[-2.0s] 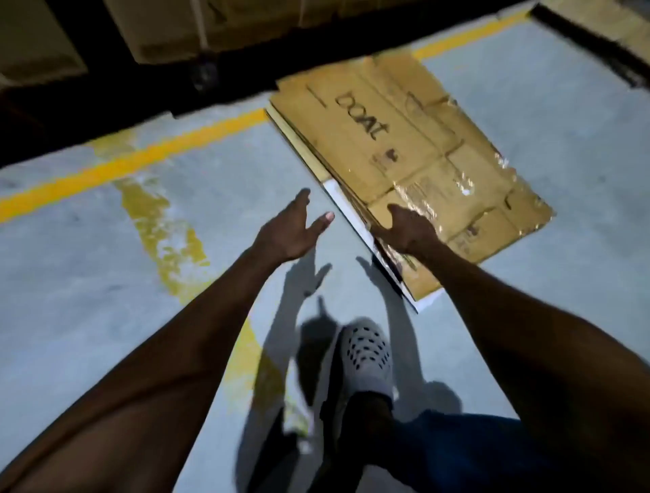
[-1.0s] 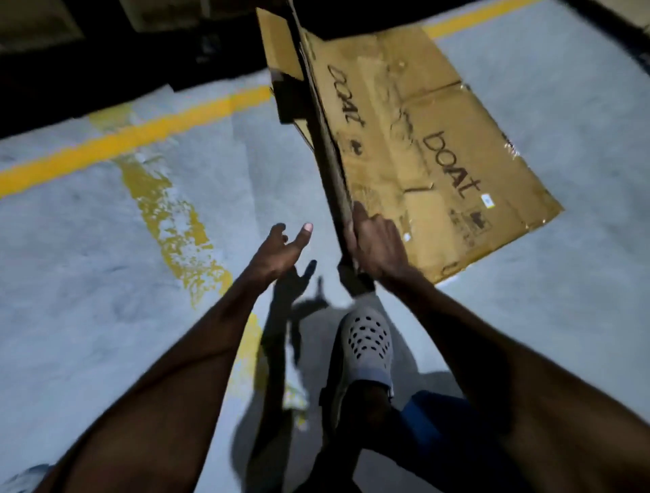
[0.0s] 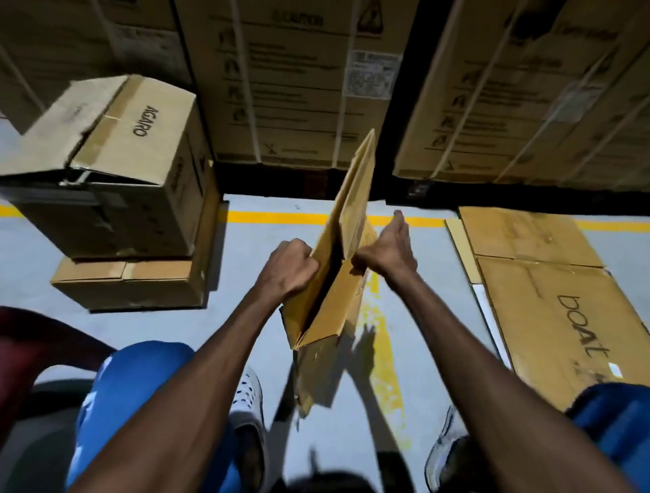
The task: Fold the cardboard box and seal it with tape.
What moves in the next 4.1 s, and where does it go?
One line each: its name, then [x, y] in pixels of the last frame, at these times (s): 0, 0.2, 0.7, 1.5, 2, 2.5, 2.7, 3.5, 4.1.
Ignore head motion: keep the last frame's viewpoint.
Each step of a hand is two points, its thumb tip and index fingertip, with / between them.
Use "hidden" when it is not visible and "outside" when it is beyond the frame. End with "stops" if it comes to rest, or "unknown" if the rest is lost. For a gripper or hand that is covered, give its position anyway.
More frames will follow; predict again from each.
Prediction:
brown boAt cardboard box with red mark: [333, 269] [327, 262] [306, 280] [351, 286] [359, 295] [362, 285] [365, 278] [355, 279] [370, 279]
left hand: [307, 264]/[300, 276] [292, 277]/[282, 287] [250, 285]/[248, 297] [278, 288]/[265, 302] [270, 296]/[260, 313] [306, 299]/[299, 293] [323, 265]/[301, 246] [299, 198]/[305, 205] [322, 206]/[320, 206]
right hand: [351, 262]/[396, 216] [346, 261]/[368, 228] [347, 325]/[378, 267] [422, 342]/[393, 288] [390, 333]/[415, 364] [379, 350]/[390, 307] [369, 305]/[384, 273] [376, 172]/[380, 174] [396, 225]/[416, 195]

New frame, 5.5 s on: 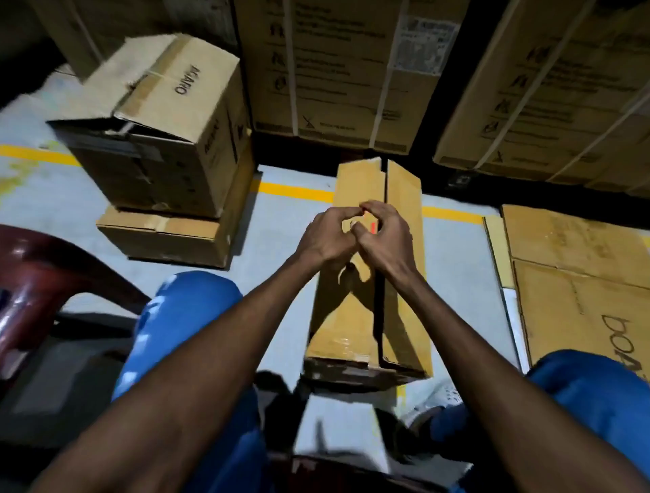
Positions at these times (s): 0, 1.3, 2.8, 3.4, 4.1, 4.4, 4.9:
roll of clear tape: hidden outside [351, 253] [375, 245] [387, 219] [389, 217] [391, 203]
blue-handled scissors: hidden outside [406, 186] [424, 169] [434, 165] [411, 166] [406, 145]
left hand: [356, 228]/[361, 208] outside [377, 199]/[364, 219] [386, 193]/[384, 208] [402, 202]/[382, 201] [407, 203]/[399, 216] [402, 194]/[399, 203]
right hand: [353, 224]/[360, 204] outside [379, 221]/[399, 197] [399, 204]/[422, 183] [406, 192]/[427, 179] [392, 193]/[408, 178] [396, 170]/[404, 157]

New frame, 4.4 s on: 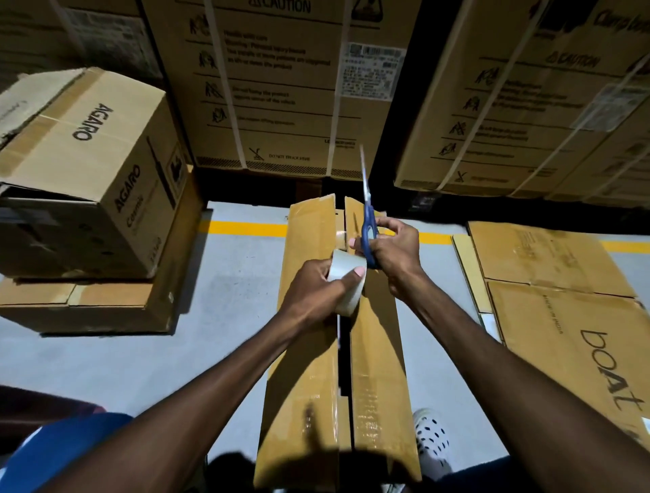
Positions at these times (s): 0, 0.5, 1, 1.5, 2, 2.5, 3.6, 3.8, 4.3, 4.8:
roll of clear tape: [346, 283] [349, 259] [343, 254] [342, 253] [342, 254] [345, 254] [344, 275] [343, 276] [343, 285] [347, 291]
blue-handled scissors: [368, 213] [362, 183] [348, 177] [341, 183] [340, 201] [332, 179] [336, 209] [332, 215] [325, 235] [332, 237]
left hand: [367, 265]/[360, 279] [360, 249]/[359, 258] [359, 238]/[356, 252] [357, 239]/[356, 249] [359, 243]/[355, 252] [361, 242]/[356, 261] [367, 253]/[358, 274] [366, 252]/[358, 271] [366, 264]/[359, 288] [366, 274]/[360, 291]
right hand: [349, 245]/[367, 225] [354, 210]/[361, 195] [344, 201]/[351, 187] [341, 202]/[344, 194] [345, 197]/[351, 197] [333, 207]/[338, 189] [332, 237]/[345, 213] [333, 243]/[345, 218] [343, 247]/[343, 228] [336, 253]/[349, 236]

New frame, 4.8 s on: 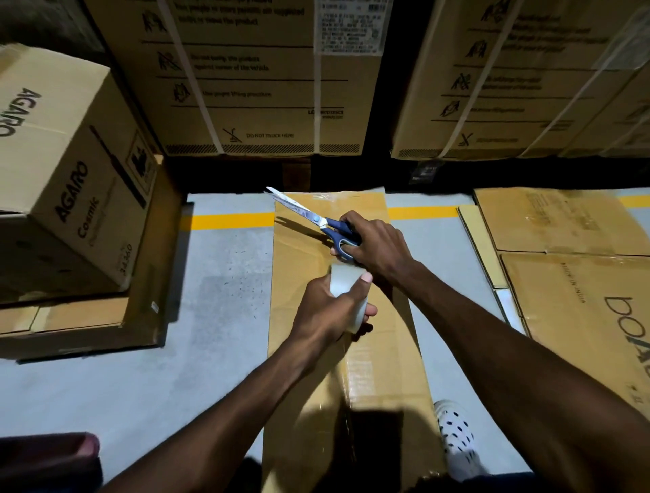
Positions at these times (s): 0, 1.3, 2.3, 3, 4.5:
roll of clear tape: [348, 295] [352, 335] [364, 434] [354, 439] [321, 471]
blue-handled scissors: [325, 226] [329, 250] [320, 281] [323, 302] [311, 313]
left hand: [370, 272]/[363, 292] [376, 311]/[370, 333] [389, 401]/[377, 433] [379, 403]/[369, 428] [343, 428]/[335, 450]
right hand: [332, 244]/[345, 223] [333, 288]/[335, 265] [330, 310]/[341, 278] [331, 338]/[342, 299] [323, 349]/[327, 315]

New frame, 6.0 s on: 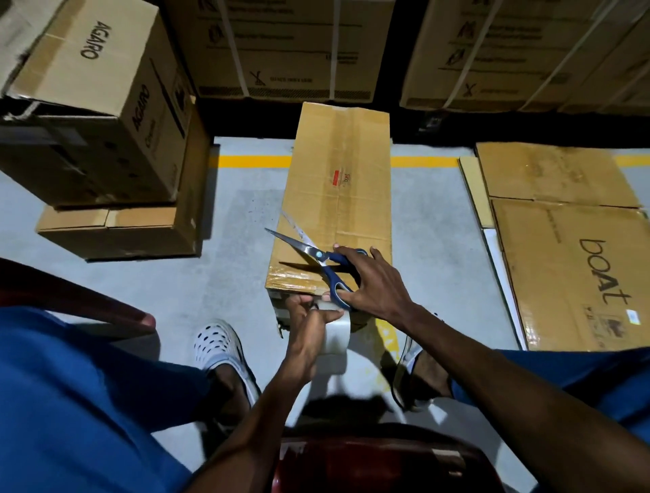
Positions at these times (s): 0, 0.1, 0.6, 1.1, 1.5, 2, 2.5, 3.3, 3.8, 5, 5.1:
roll of clear tape: [334, 327] [335, 313] [327, 310] [325, 322] [324, 324] [323, 325] [287, 339] [274, 334] [286, 312] [233, 298] [235, 287]
blue-handled scissors: [323, 258] [320, 243] [321, 233] [395, 304] [392, 306] [365, 300] [331, 246] [305, 270] [335, 229] [449, 240] [453, 249]
left hand: [336, 311]/[313, 300] [335, 300]/[315, 286] [333, 289]/[333, 289] [332, 295]/[332, 298] [332, 297]/[329, 300] [331, 300]/[330, 298] [297, 315]/[298, 316] [295, 306]/[294, 308] [311, 279]/[310, 285] [265, 281]/[249, 284] [261, 282]/[234, 285]
right hand: [334, 287]/[338, 246] [337, 272]/[339, 234] [336, 265]/[337, 224] [400, 317]/[406, 321] [398, 319]/[397, 323] [372, 319]/[373, 314] [337, 284]/[339, 260] [336, 280]/[327, 253] [318, 274]/[326, 254] [422, 258]/[430, 248] [423, 268]/[433, 259]

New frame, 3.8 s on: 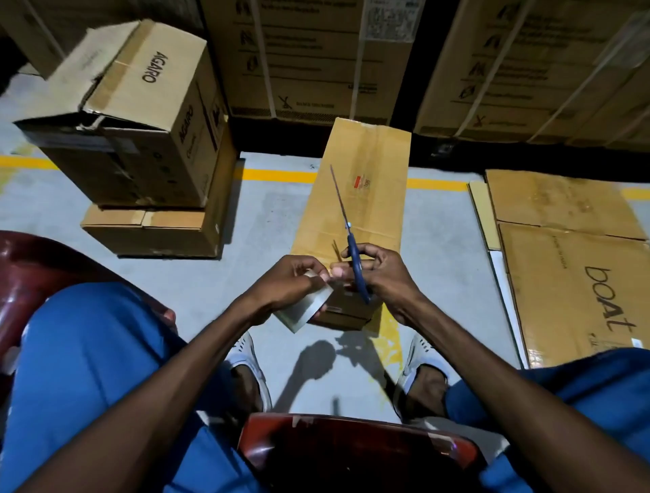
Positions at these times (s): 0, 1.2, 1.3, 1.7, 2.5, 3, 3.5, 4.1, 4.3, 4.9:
brown boAt cardboard box with red mark: [352, 215] [352, 215] [352, 215] [352, 215] [352, 215] [352, 215] [366, 205] [380, 205] stops
roll of clear tape: [304, 304] [259, 288] [261, 280] [242, 258] [253, 258] [264, 259] [294, 271] [314, 286] [313, 284] [309, 278]
blue-handled scissors: [350, 236] [452, 253] [455, 262] [465, 288] [432, 292] [438, 286] [446, 245] [458, 222] [426, 240] [361, 319]
left hand: [328, 277]/[326, 283] [289, 274]/[273, 279] [284, 277]/[259, 279] [273, 259]/[245, 247] [280, 260]/[255, 246] [289, 261]/[265, 247] [323, 267]/[313, 249] [342, 272]/[328, 266] [338, 268]/[326, 272] [327, 260]/[325, 265]
right hand: [334, 273]/[341, 257] [427, 268]/[434, 260] [428, 277]/[437, 270] [426, 294]/[445, 294] [407, 302]/[413, 297] [404, 285]/[417, 292] [412, 255]/[431, 258] [447, 242]/[462, 240] [408, 245]/[417, 262] [353, 314]/[352, 349]

